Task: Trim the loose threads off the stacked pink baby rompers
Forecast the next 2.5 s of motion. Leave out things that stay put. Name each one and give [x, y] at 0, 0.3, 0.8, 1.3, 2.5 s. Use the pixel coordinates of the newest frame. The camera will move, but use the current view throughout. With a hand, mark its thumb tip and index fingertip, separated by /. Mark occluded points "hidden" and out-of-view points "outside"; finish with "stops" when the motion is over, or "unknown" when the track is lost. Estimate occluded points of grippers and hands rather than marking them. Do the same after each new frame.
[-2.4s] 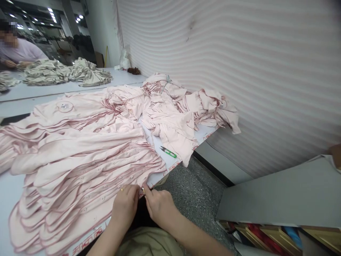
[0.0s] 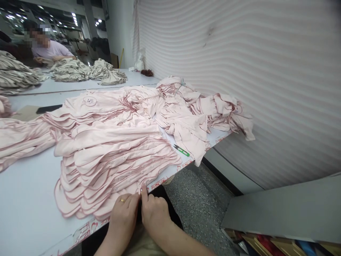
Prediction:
wooden-handled seam ripper: [141, 192] [149, 198] [149, 200] [132, 206] [135, 212]
left hand: [135, 199]/[141, 195] [135, 186]/[135, 190] [133, 184]/[134, 188] [122, 200]/[123, 197] [118, 195]/[118, 200]
right hand: [149, 205]/[144, 185] [153, 206]/[147, 191] [149, 205]/[142, 191] [138, 217]/[132, 201] [137, 222]/[131, 204]

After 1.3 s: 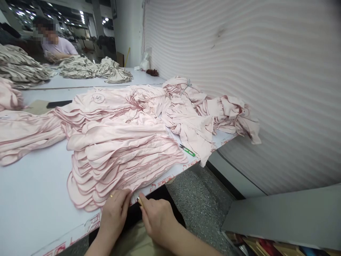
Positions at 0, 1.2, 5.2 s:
wooden-handled seam ripper: [140, 201] [143, 207] [148, 129]
stack of pink rompers with face patch: [111, 102] [111, 102] [111, 149]
right hand: [145, 212]/[140, 196] [145, 217]/[139, 199] [145, 130]/[145, 129]

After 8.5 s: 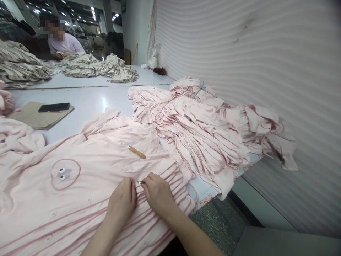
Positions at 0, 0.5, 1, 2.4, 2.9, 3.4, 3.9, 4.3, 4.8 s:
green thread snips: [141, 182] [124, 190] [108, 197] [74, 209] [134, 190] [165, 171] [139, 196] [120, 196] [114, 205]
stack of pink rompers with face patch: [100, 185] [100, 185] [100, 185] [100, 185] [100, 185] [99, 183] [95, 192] [91, 197] [91, 197]
left hand: [132, 183]/[133, 188] [105, 180]/[104, 187] outside [3, 233]/[11, 229] [32, 225]/[41, 223] unknown
right hand: [144, 185]/[143, 186] [128, 194]/[125, 192] [113, 198]/[108, 196] [82, 212]/[77, 209] [133, 194]/[131, 184] [167, 172]/[163, 169] [142, 197]/[139, 194] [125, 198]/[124, 197] [116, 204]/[114, 202]

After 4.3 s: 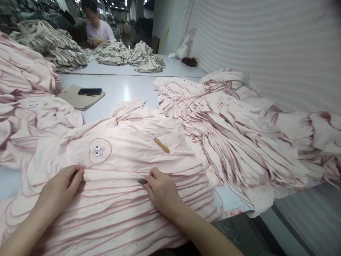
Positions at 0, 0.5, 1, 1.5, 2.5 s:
green thread snips: [143, 181] [138, 188] [125, 184] [118, 181] [107, 184]
left hand: [82, 171]/[82, 173] [106, 182]/[112, 180] [110, 178]/[112, 182] [106, 177]/[110, 182] [80, 190]/[83, 188]
right hand: [147, 184]/[147, 183] [140, 188]/[138, 186] [129, 187]/[126, 183] [122, 184]/[121, 184] [109, 187]/[107, 184]

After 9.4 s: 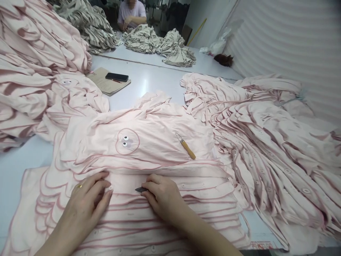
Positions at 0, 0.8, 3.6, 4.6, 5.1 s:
green thread snips: [141, 189] [117, 189] [187, 193] [162, 191] [152, 189]
left hand: [110, 192]/[109, 186] [103, 193]/[106, 189] unknown
right hand: [145, 192]/[142, 192] [121, 192]/[122, 192] [193, 195]/[189, 194] [167, 194]/[164, 192] [156, 192]/[153, 191]

